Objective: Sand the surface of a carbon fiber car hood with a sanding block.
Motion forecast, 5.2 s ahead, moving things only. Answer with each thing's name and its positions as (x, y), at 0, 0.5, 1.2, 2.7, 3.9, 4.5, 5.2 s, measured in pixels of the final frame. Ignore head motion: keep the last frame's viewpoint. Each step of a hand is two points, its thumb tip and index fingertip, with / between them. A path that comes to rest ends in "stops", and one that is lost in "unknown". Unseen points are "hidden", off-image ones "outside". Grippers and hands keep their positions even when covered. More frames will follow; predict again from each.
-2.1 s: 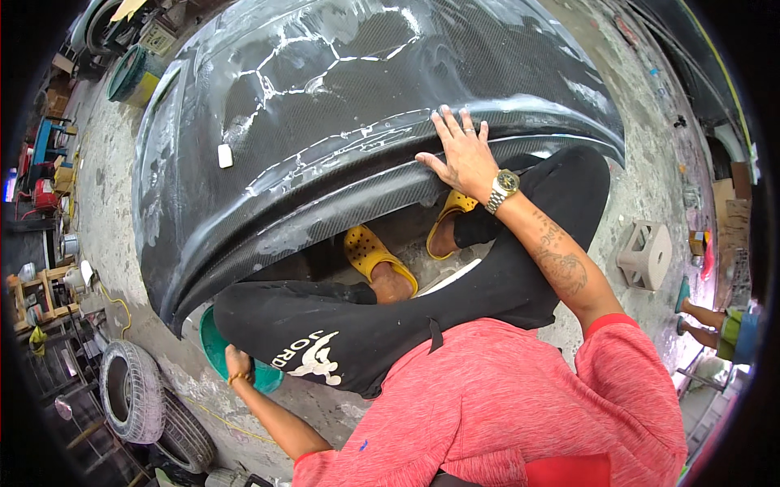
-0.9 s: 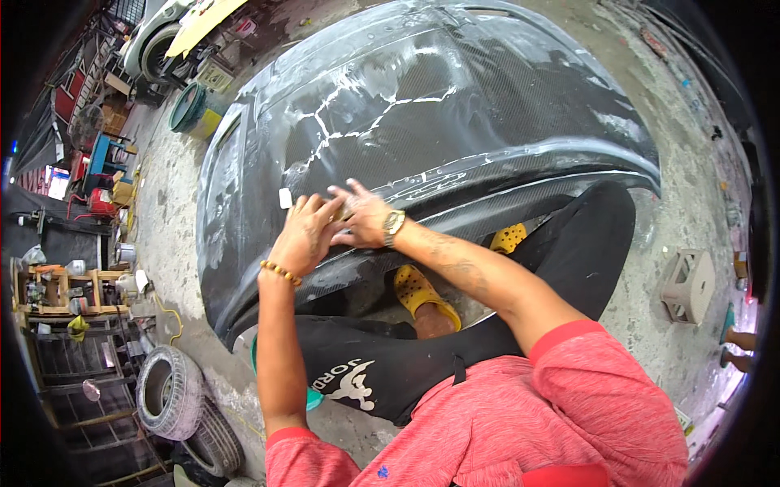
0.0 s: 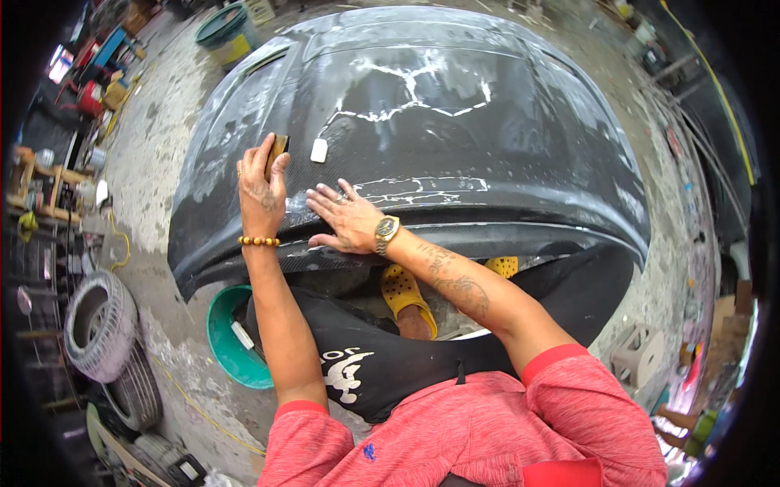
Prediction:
brown sanding block: (277, 153) (275, 153) (275, 162) (288, 180) (229, 197) (249, 198) (272, 201)
small white soap bar: (319, 150) (333, 155) (318, 129) (319, 118) (284, 128) stops
left hand: (280, 155)/(270, 136) (282, 155)/(266, 139) (286, 159)/(268, 142) (297, 179)/(279, 160) (229, 205)/(215, 191) (278, 336)/(269, 323) (263, 214)/(269, 185)
right hand: (315, 241)/(311, 196) (345, 173)/(342, 142) (348, 192)/(342, 160) (327, 133)/(323, 103) (406, 182)/(402, 143) (509, 166)/(506, 138) (291, 206)/(284, 181)

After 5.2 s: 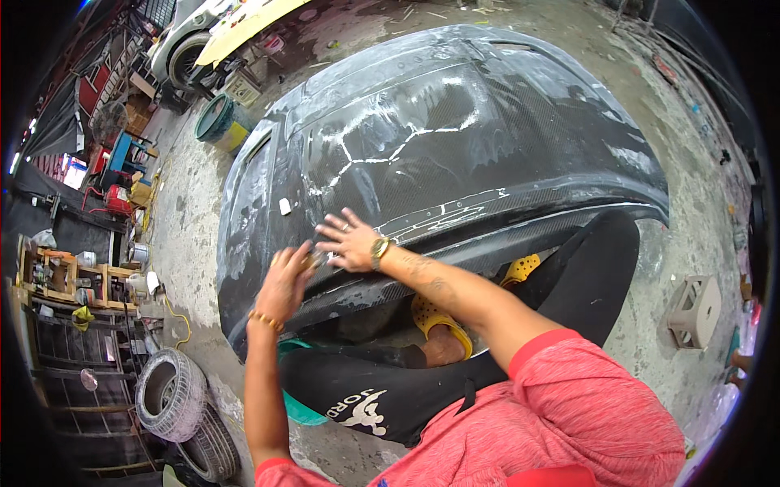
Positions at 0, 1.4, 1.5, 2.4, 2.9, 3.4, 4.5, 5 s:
brown sanding block: (312, 259) (443, 225) (422, 238) (309, 193) (338, 156) (352, 188) (346, 162) (296, 122)
left hand: (307, 273)/(306, 246) (460, 231)/(466, 212) (434, 236)/(437, 216) (318, 209)/(317, 192) (343, 165)/(341, 148) (356, 199)/(359, 173) (345, 171)/(343, 156) (304, 123)/(297, 117)
right hand: (334, 260)/(322, 238) (618, 175)/(613, 154) (630, 177)/(626, 155) (615, 179)/(614, 156) (606, 186)/(608, 162) (612, 216)/(615, 186) (612, 209)/(613, 184) (613, 207)/(614, 181)

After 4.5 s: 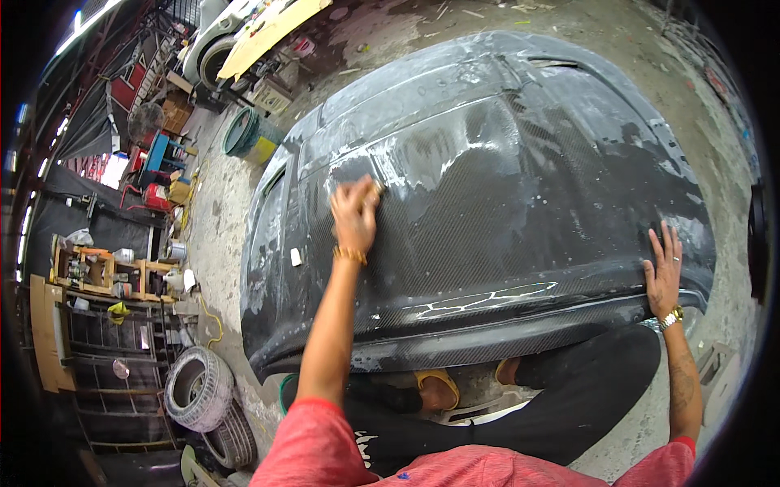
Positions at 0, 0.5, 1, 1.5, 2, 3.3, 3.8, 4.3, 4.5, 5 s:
brown sanding block: (369, 191) (318, 146) (284, 170) (360, 135) (281, 176) (366, 119) (474, 80) (329, 137) (482, 85) (378, 101)
left hand: (368, 201)/(366, 185) (326, 147)/(320, 140) (296, 165)/(288, 164) (374, 128)/(372, 130) (298, 162)/(299, 164) (402, 113)/(400, 115) (484, 82)/(477, 77) (389, 129)/(387, 125) (491, 88)/(484, 81) (399, 99)/(399, 100)

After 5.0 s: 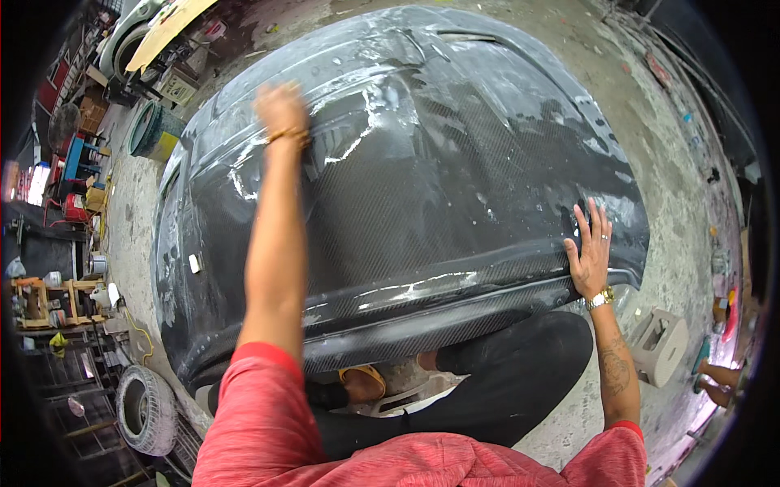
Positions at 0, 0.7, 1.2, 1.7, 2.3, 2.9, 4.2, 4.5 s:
brown sanding block: (278, 95) (261, 114) (192, 172) (313, 104) (379, 81) (333, 93) (265, 210) (212, 144)
left hand: (298, 92)/(299, 92) (293, 105)/(287, 100) (216, 153)/(216, 154) (320, 106)/(320, 102) (390, 84)/(387, 80) (348, 93)/(345, 89) (274, 211)/(268, 194) (232, 142)/(228, 132)
right hand: (570, 241)/(581, 210) (574, 239)/(585, 209) (582, 230)/(590, 202) unknown

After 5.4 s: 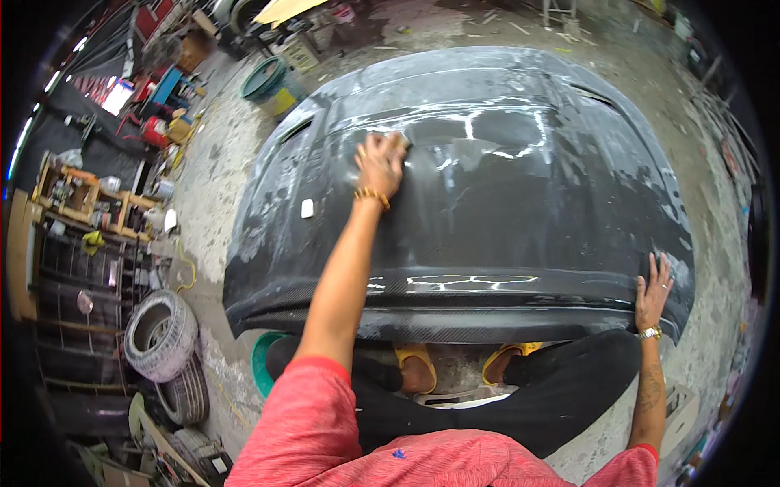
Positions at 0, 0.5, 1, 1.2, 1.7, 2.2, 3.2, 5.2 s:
brown sanding block: (392, 145) (350, 143) (365, 209) (351, 197) (355, 171) (336, 141) (423, 99) hidden
left hand: (398, 153)/(396, 137) (358, 150)/(354, 135) (370, 215)/(366, 194) (356, 201)/(353, 183) (356, 178)/(353, 161) (340, 148)/(336, 136) (427, 98)/(425, 98) (274, 356)/(275, 351)
right hand: (641, 277)/(654, 254) (651, 288)/(665, 265) (650, 284)/(663, 262) (651, 289)/(664, 266) (656, 288)/(669, 266) (654, 287)/(666, 265) (648, 280)/(658, 258) (450, 360)/(458, 339)

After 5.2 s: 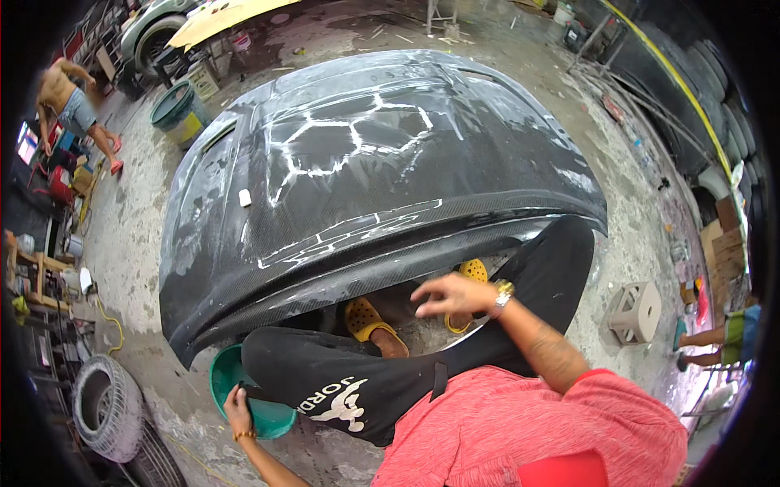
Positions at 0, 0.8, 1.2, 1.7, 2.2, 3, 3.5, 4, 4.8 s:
brown sanding block: hidden (240, 403) (312, 210) (496, 188) (444, 216) (432, 171) (435, 207) (442, 203) (422, 203)
left hand: (238, 388)/(235, 383) (242, 401)/(237, 401) (316, 224)/(313, 204) (516, 200)/(522, 192) (456, 218)/(463, 206) (443, 177)/(456, 158) (449, 216)/(464, 195) (455, 205)/(467, 190) (428, 214)/(442, 197)
right hand: (429, 300)/(425, 287) (416, 328)/(421, 313) (403, 334)/(398, 316) (591, 185)/(591, 177) (558, 194)/(568, 177) (560, 197)/(565, 180) (559, 199)/(565, 181) (555, 197)/(563, 180) (553, 194)/(562, 178)

